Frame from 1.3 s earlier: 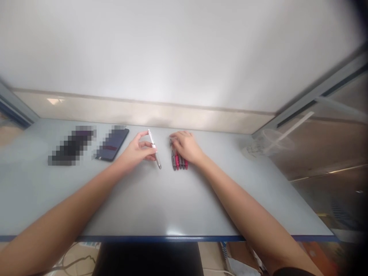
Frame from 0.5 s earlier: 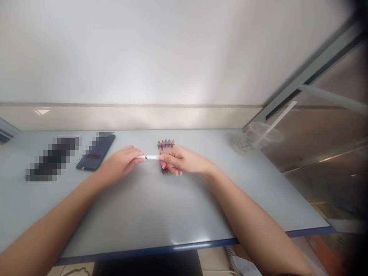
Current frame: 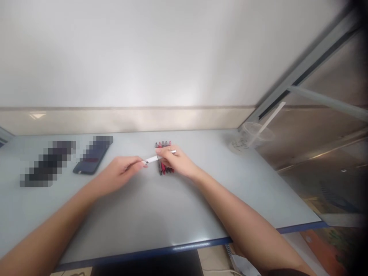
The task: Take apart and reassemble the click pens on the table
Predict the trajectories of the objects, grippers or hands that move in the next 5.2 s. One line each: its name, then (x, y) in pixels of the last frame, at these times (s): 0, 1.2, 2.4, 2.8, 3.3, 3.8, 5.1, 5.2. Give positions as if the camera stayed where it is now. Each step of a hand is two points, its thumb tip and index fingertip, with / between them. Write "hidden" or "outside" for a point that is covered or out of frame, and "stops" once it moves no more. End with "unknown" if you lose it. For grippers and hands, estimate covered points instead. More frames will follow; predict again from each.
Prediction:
white click pen: (156, 158) (151, 153) (154, 155) (151, 153) (152, 157) (148, 146) (146, 155) (146, 154)
left hand: (144, 163)/(143, 172) (138, 156)/(140, 166) (143, 159)/(138, 170) (142, 158)/(138, 168) (142, 160)/(135, 172) (130, 139)/(133, 143) (151, 144)/(146, 140) (151, 144)/(146, 139)
right hand: (153, 149)/(172, 162) (157, 151)/(159, 154) (157, 147)/(167, 159) (159, 147)/(166, 158) (159, 153)/(167, 161) (157, 152)/(165, 163) (169, 142)/(174, 150) (169, 145)/(174, 154)

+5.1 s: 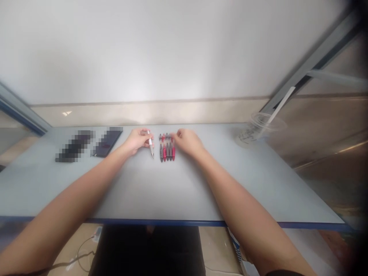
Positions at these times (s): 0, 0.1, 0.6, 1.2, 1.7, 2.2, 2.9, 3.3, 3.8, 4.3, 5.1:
white click pen: (151, 144) (151, 144) (154, 145) (154, 145) (155, 146) (152, 150) (133, 138) stops
red click pen: (174, 148) (174, 148) (174, 148) (174, 148) (173, 147) (166, 147) (165, 143) (161, 133) (160, 134) (153, 140) (147, 134)
left hand: (155, 134)/(151, 131) (156, 135)/(151, 130) (158, 135)/(155, 130) (156, 133)/(154, 130) (157, 133)/(155, 130) (156, 137)/(155, 136) (160, 163)/(161, 143) (157, 163)/(159, 149) (147, 146)/(149, 137) (144, 146)/(149, 147) (138, 138)/(137, 153)
right hand: (172, 133)/(177, 141) (172, 136)/(177, 144) (172, 153)/(176, 157) (174, 157)/(177, 160) (175, 157)/(180, 159) (166, 150)/(170, 155) (166, 147)/(168, 152) (164, 136)/(165, 135) (161, 130)/(170, 136) (160, 135)/(170, 150) (165, 124)/(165, 140)

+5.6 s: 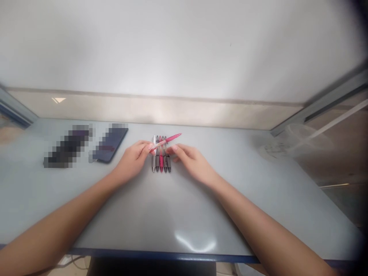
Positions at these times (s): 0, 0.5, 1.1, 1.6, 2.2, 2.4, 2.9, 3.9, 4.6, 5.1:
red click pen: (163, 143) (166, 146) (166, 148) (170, 147) (174, 148) (178, 143) (179, 140) (177, 141) (176, 143) (170, 146)
left hand: (152, 144)/(155, 154) (153, 147)/(153, 157) (153, 147)/(149, 158) (155, 151)/(147, 163) (158, 152)/(147, 172) (159, 158)/(154, 167) (156, 155)/(156, 160) (154, 152)/(159, 153) (156, 154)/(161, 155) (158, 149)/(155, 163)
right hand: (171, 144)/(165, 155) (177, 135)/(178, 152) (178, 144)/(181, 150) (182, 144)/(187, 142) (191, 138)/(194, 131) (196, 129)/(199, 118) (203, 125)/(208, 116) (203, 125)/(208, 118) (191, 134)/(195, 127) (184, 141)/(186, 135)

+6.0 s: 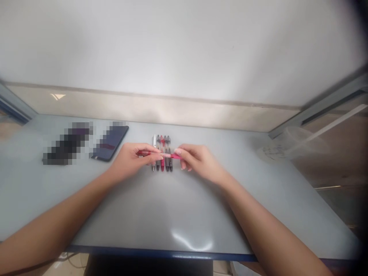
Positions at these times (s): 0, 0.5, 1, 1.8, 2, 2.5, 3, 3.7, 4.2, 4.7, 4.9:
red click pen: (166, 155) (165, 153) (166, 151) (177, 164) (190, 152) (191, 149) (191, 152) stops
black click pen: (170, 154) (170, 154) (170, 154) (170, 154) (170, 154) (170, 154) (170, 154) (148, 143) (156, 152) (148, 146) (150, 148)
left hand: (163, 156)/(160, 156) (162, 155)/(157, 154) (160, 151)/(155, 153) (169, 151)/(164, 144) (164, 151)/(160, 148) (167, 152)/(164, 153) (175, 153)/(167, 155) (150, 137)/(145, 147) (158, 152)/(155, 160) (154, 150)/(155, 149) (154, 151)/(156, 150)
right hand: (174, 151)/(181, 162) (173, 153)/(178, 164) (172, 156)/(175, 156) (174, 163)/(173, 152) (184, 151)/(186, 134) (185, 138)/(182, 130) (186, 137)/(186, 132) stops

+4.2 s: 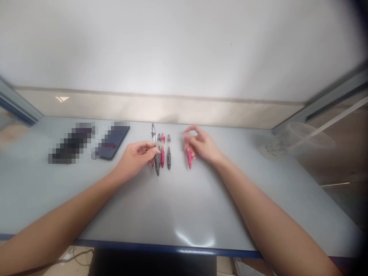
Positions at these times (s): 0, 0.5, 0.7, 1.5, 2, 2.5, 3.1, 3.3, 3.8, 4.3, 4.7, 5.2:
black click pen: (156, 150) (148, 144) (151, 146) (156, 152) (159, 156) (161, 165) (162, 166) (163, 165) (158, 153) (170, 152) (170, 158) (166, 157)
left hand: (158, 150)/(155, 157) (154, 148)/(155, 147) (154, 149)/(156, 148) (163, 153)/(148, 128) (164, 155)/(151, 128) (167, 157)/(161, 134) (168, 161)/(164, 138) (168, 160)/(164, 139) (163, 151)/(151, 148) (161, 155)/(160, 159) (163, 157)/(148, 170) (160, 155)/(147, 167)
right hand: (183, 136)/(186, 134) (184, 135)/(187, 133) (184, 135)/(187, 132) (185, 135)/(189, 132) (185, 134)/(189, 132) (184, 135)/(188, 133) (184, 140)/(186, 136) (186, 143)/(186, 140) (167, 165)/(184, 172) (177, 139)/(191, 167) (171, 159)/(187, 171) (173, 156)/(178, 164)

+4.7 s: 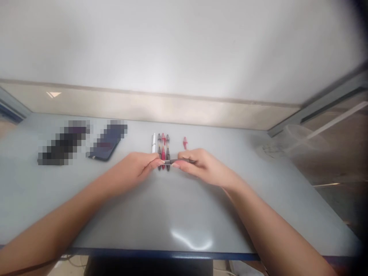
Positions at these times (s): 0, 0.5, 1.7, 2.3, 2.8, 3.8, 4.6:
black click pen: (170, 162) (167, 160) (172, 145) (172, 145) (168, 151) (166, 156) (166, 162)
left hand: (163, 160)/(147, 174) (160, 157)/(146, 170) (158, 156)/(157, 162) (158, 155)/(154, 164) (158, 157)/(157, 165) (158, 160)/(158, 161) (161, 164)/(163, 166)
right hand: (172, 163)/(187, 175) (173, 159)/(178, 167) (190, 134)/(189, 133) (187, 136)/(185, 136) (174, 148)/(180, 156) (174, 154)/(179, 160) (174, 161)/(184, 176)

